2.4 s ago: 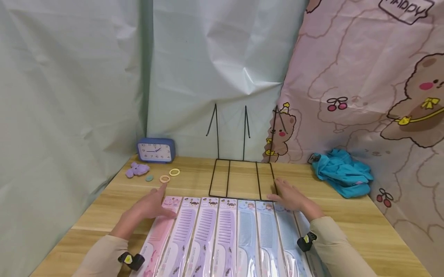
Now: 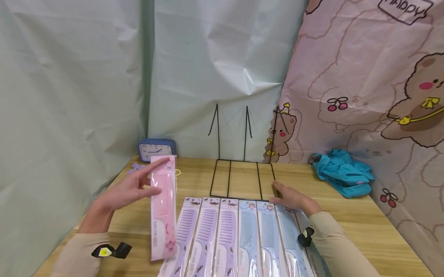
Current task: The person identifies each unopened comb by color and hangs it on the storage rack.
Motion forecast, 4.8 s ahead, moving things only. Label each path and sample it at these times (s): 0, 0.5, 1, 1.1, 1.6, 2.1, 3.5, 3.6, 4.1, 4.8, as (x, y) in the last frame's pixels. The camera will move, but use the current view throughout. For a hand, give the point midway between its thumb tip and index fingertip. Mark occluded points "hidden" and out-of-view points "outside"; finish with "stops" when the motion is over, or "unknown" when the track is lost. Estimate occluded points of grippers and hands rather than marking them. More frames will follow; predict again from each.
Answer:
packaged pink comb: (164, 208) (197, 184) (207, 176) (208, 171) (217, 147) (214, 141) (216, 136) stops
packaged purple comb: (184, 237) (184, 237) (184, 237) (184, 237) (184, 237) (184, 237) (184, 237) (184, 237) (184, 237) (174, 237)
left hand: (156, 176) (185, 155) (194, 147) (196, 144) (202, 126) (204, 125) (180, 172) (181, 180) (182, 203) (177, 209)

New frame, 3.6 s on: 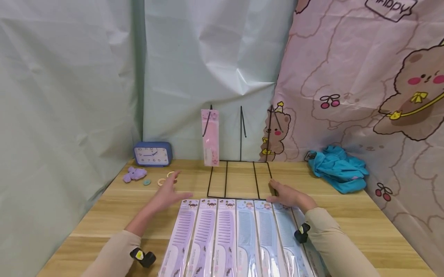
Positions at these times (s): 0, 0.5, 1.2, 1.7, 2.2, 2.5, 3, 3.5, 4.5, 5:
packaged purple comb: (182, 239) (182, 239) (171, 238) (169, 233) (175, 211) (181, 203) (206, 192) (232, 183) (243, 174) (242, 152)
left hand: (178, 182) (179, 204) (175, 211) (166, 206) (164, 182) (170, 176) (195, 168) (222, 158) (233, 151) (228, 137)

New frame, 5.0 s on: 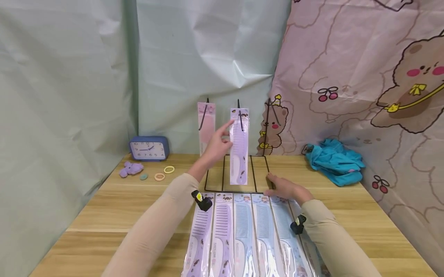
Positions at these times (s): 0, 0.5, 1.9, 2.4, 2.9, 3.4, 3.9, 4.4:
packaged purple comb: (239, 146) (236, 135) stops
packaged purple comb: (200, 235) (200, 235) (200, 235) (200, 235) (188, 237) (186, 238) (181, 239) (179, 236)
left hand: (225, 131) (225, 127) (204, 168) (197, 197) (186, 206) (187, 210) (181, 209) (177, 208)

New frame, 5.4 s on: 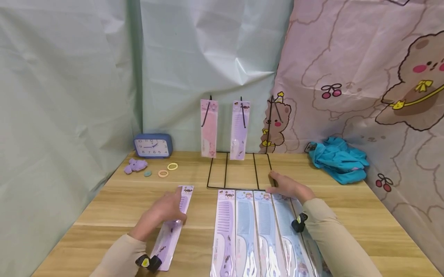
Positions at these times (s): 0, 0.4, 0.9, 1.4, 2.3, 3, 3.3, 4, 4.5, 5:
packaged purple comb: (173, 227) (173, 227) (174, 227) (163, 222) (165, 222) (190, 202) (211, 186) (237, 168) (241, 169) (241, 165)
left hand: (175, 205) (172, 203) (176, 205) (165, 202) (167, 212) (185, 188) (200, 174) (225, 158) (228, 160) (229, 156)

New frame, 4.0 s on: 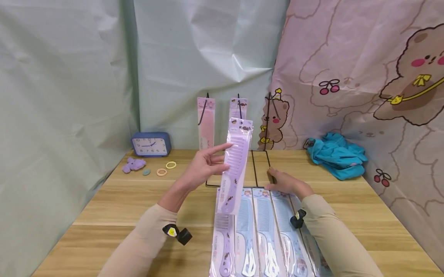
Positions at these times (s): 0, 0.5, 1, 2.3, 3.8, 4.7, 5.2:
packaged purple comb: (235, 166) (241, 167) (244, 163) (241, 134) (233, 128) stops
packaged purple comb: (223, 235) (223, 235) (223, 235) (223, 235) (223, 235) (223, 235) (213, 232)
left hand: (223, 156) (226, 158) (226, 154) (227, 128) (217, 163) (216, 202) (212, 208)

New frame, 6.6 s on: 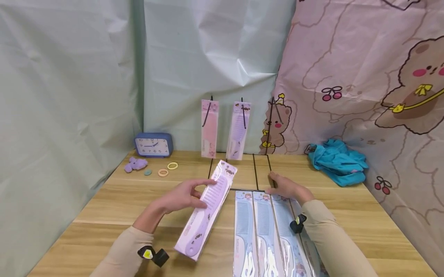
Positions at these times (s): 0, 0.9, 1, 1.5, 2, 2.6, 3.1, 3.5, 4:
packaged purple comb: (207, 209) (235, 175) (237, 175) (239, 172) (240, 161) (240, 141) (241, 137) (240, 133) (240, 132)
left hand: (204, 196) (223, 170) (224, 169) (226, 166) (227, 154) (229, 138) (230, 135) (229, 135) (225, 140)

